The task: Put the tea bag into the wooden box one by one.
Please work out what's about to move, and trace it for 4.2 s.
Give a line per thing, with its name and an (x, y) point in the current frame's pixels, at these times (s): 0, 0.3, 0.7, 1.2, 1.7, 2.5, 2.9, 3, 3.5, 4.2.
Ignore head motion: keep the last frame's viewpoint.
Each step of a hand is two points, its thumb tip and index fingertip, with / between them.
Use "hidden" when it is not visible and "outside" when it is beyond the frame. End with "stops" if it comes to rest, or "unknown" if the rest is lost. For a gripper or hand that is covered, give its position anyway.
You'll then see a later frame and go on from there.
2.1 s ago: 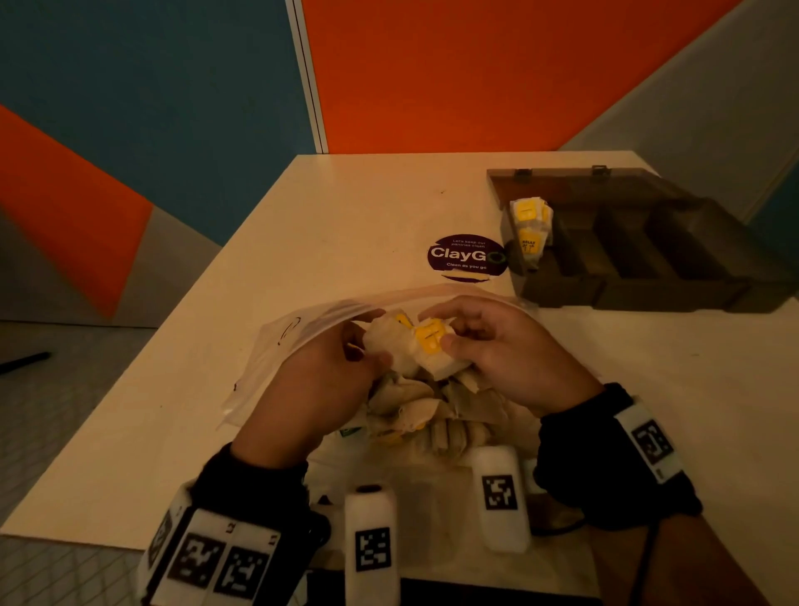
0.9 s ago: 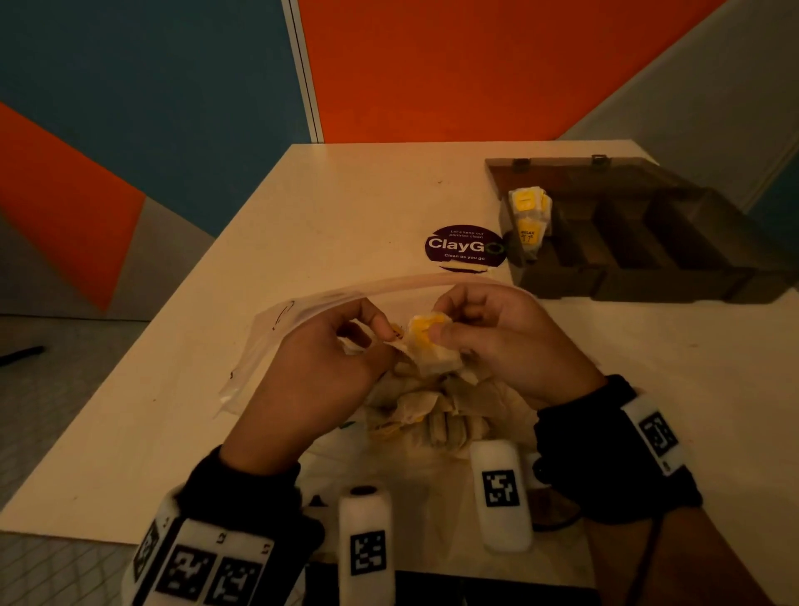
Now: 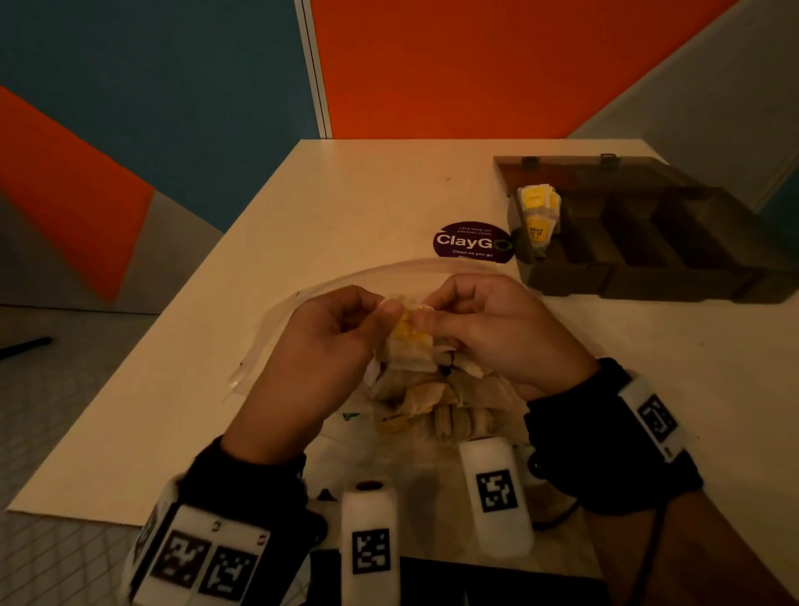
white tea bags with yellow tags: (409, 337) (386, 330) (371, 313) (406, 331) (555, 203) (540, 242) (550, 246) stops
tea bag with yellow TEA tag: hidden hidden hidden hidden (400, 337) (400, 337) (400, 337) (400, 337) (393, 336) (427, 350)
left hand: (395, 303)/(407, 320) (381, 314)/(382, 327) (363, 295)/(381, 304) (396, 311)/(406, 325) (383, 286)/(393, 306) (395, 304)/(406, 324) (380, 311)/(397, 302) (367, 317)/(392, 297) (386, 355)/(370, 303) (376, 341)/(371, 306)
right hand: (412, 314)/(418, 318) (417, 318)/(407, 308) (390, 309)/(388, 332) (402, 322)/(397, 315) (565, 191)/(560, 182) (551, 240)/(556, 225) (518, 164)/(532, 169) (456, 216)/(470, 228) (408, 334)/(373, 310) (426, 333)/(429, 331)

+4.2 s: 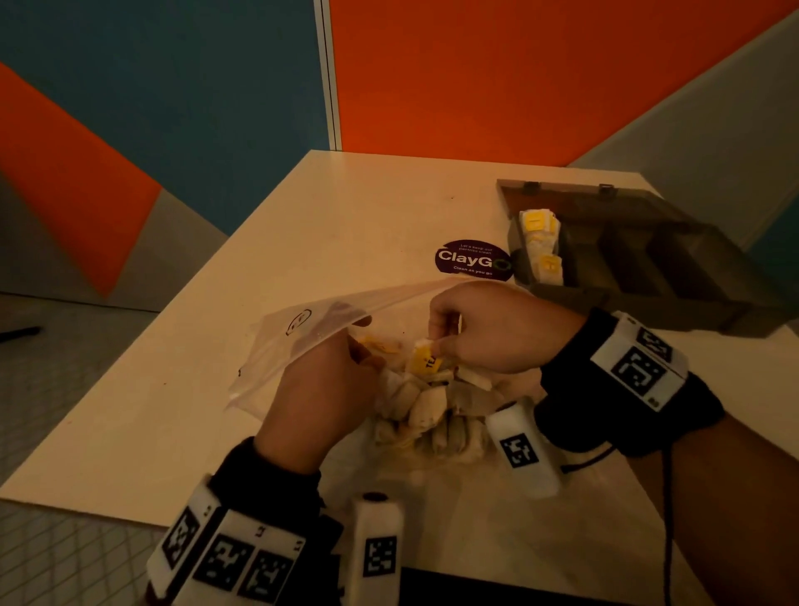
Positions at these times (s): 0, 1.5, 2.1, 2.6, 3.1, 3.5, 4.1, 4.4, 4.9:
tea bag with yellow TEA tag: (426, 361) (401, 326) (381, 321) (387, 331) (404, 337) (417, 340) (487, 333) (597, 207) (550, 263)
left hand: (376, 349)/(374, 315) (377, 288)/(416, 321) (375, 306)/(398, 317) (377, 310)/(387, 326) (396, 314)/(406, 332) (408, 319)/(416, 329) (433, 331)/(437, 349) (439, 331)/(445, 346) (420, 339)/(429, 349)
right hand: (426, 344)/(428, 343) (405, 311)/(406, 318) (403, 341)/(397, 337) (404, 326)/(409, 325) (413, 325)/(406, 310) (428, 299)/(416, 325) (480, 299)/(493, 313) (602, 188)/(603, 199) (546, 249)/(549, 252)

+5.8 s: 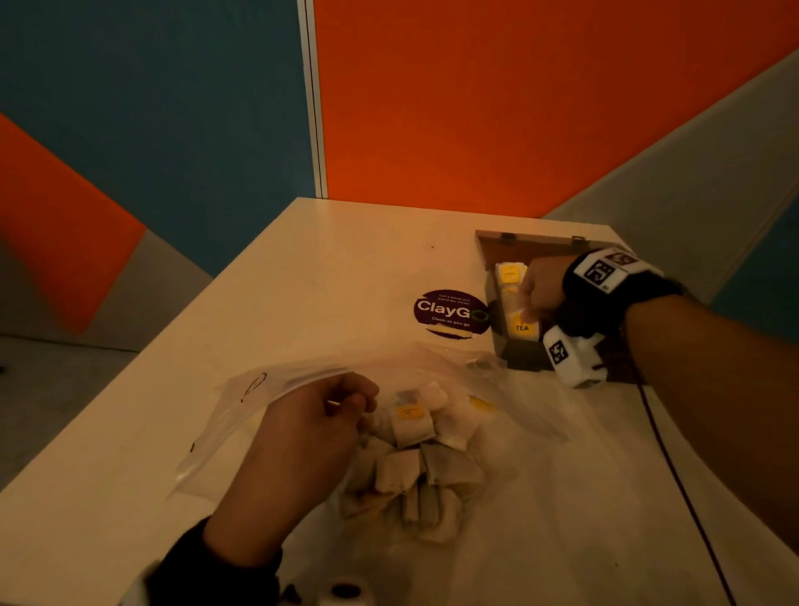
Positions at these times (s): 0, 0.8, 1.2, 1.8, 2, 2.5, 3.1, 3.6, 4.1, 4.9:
white tea bag with yellow tag: hidden hidden hidden (408, 386) (398, 377) (365, 387) (387, 409) (384, 405) (436, 411) (569, 286)
left hand: (355, 396)/(380, 397) (352, 383)/(387, 351) (349, 380)/(377, 345) (384, 373)/(385, 362) (381, 357)/(397, 381) (374, 365)/(365, 381) (387, 378)/(394, 388) (374, 369)/(381, 372) (395, 355)/(396, 376) (379, 360)/(387, 380)
right hand: (523, 318)/(529, 314) (435, 435)/(425, 419) (439, 423)/(439, 410) (423, 387)/(413, 379) (411, 386)/(394, 369) (407, 394)/(411, 386) (389, 390)/(386, 386) (412, 373)/(384, 385) (440, 400)/(432, 390) (568, 278)/(567, 274)

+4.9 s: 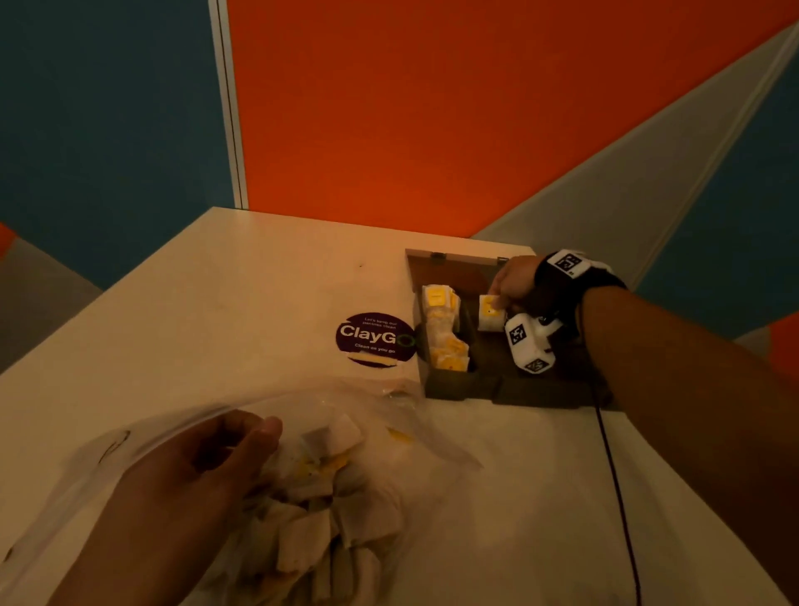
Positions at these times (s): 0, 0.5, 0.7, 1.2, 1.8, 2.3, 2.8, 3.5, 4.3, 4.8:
white tea bags with yellow tags: hidden hidden hidden hidden (307, 493) (303, 472) (246, 459) (258, 467) (289, 473) (443, 365)
left hand: (277, 412)/(284, 436) (253, 423)/(266, 423) (241, 426)/(259, 396) (226, 449)/(246, 390) (291, 487)/(303, 467) (276, 428)/(294, 445) (257, 428)/(259, 457) (248, 421)/(272, 442) (281, 438)/(278, 450) (265, 421)/(275, 436)
right hand: (492, 303)/(491, 298) (483, 282)/(489, 278) (455, 241)/(457, 236) (316, 565)/(288, 536) (358, 529)/(326, 493) (353, 471)/(319, 452) (316, 494)/(284, 490) (310, 453)/(312, 446) (304, 426)/(287, 451) (446, 365)/(444, 362)

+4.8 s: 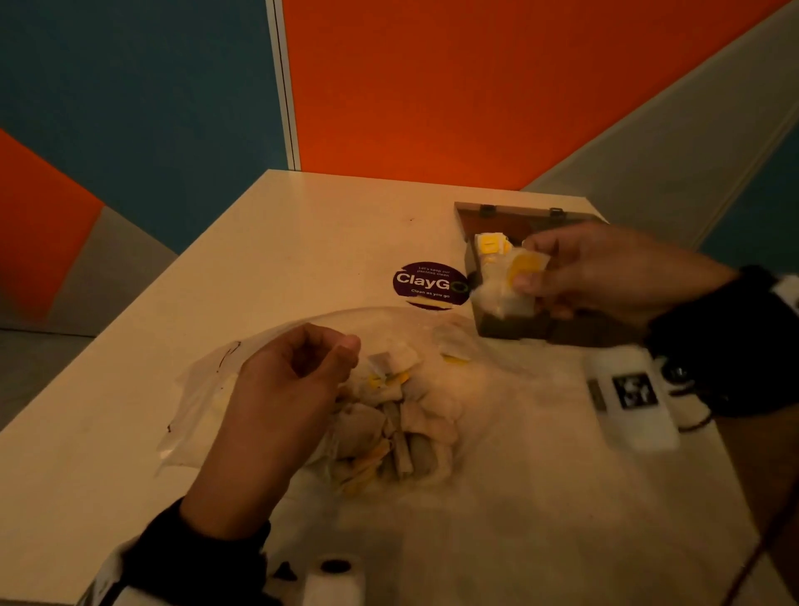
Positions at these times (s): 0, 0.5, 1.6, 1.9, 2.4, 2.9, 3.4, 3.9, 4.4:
clear plastic zip bag: (356, 402) (356, 402) (356, 402) (356, 402) (356, 402) (356, 402) (324, 403) (360, 403) (368, 392)
left hand: (351, 334)/(359, 347) (339, 330)/(350, 346) (337, 334)/(348, 343) (331, 337)/(342, 326) (305, 361)/(337, 330) (268, 392)/(253, 318) (239, 353)/(228, 374) (310, 379)/(286, 416) (281, 353)/(277, 378)
right hand: (509, 289)/(506, 289) (504, 287)/(507, 276) (500, 297)/(504, 284) (497, 250)/(508, 241) (371, 435)/(358, 399) (244, 431)/(237, 428) (263, 397)/(257, 381) (413, 361)/(412, 364) (431, 463)/(453, 482)

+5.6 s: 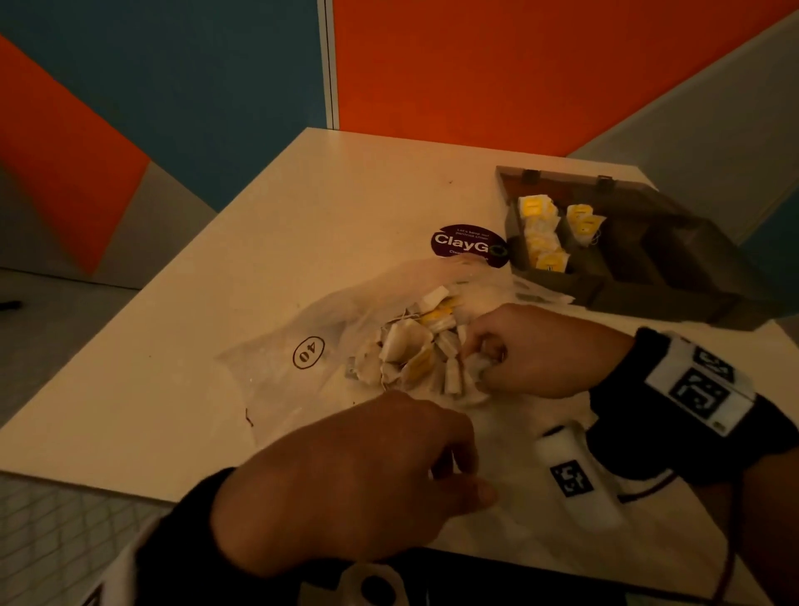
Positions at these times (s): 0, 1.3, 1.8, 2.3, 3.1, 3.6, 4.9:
white tea bags with yellow tags: (477, 365) (436, 337) (411, 331) (403, 323) (415, 317) (427, 324) (396, 324)
left hand: (504, 483)/(488, 464) (417, 309)/(418, 322) (412, 316)/(404, 340) (399, 314)/(394, 337) (411, 310)/(411, 327) (411, 320)/(433, 322) (395, 311)/(393, 325)
right hand: (474, 375)/(463, 367) (431, 332)/(434, 334) (475, 378)/(445, 377) (440, 380)/(439, 381) (438, 313)/(429, 298) (429, 314)/(427, 304) (445, 385)/(442, 386)

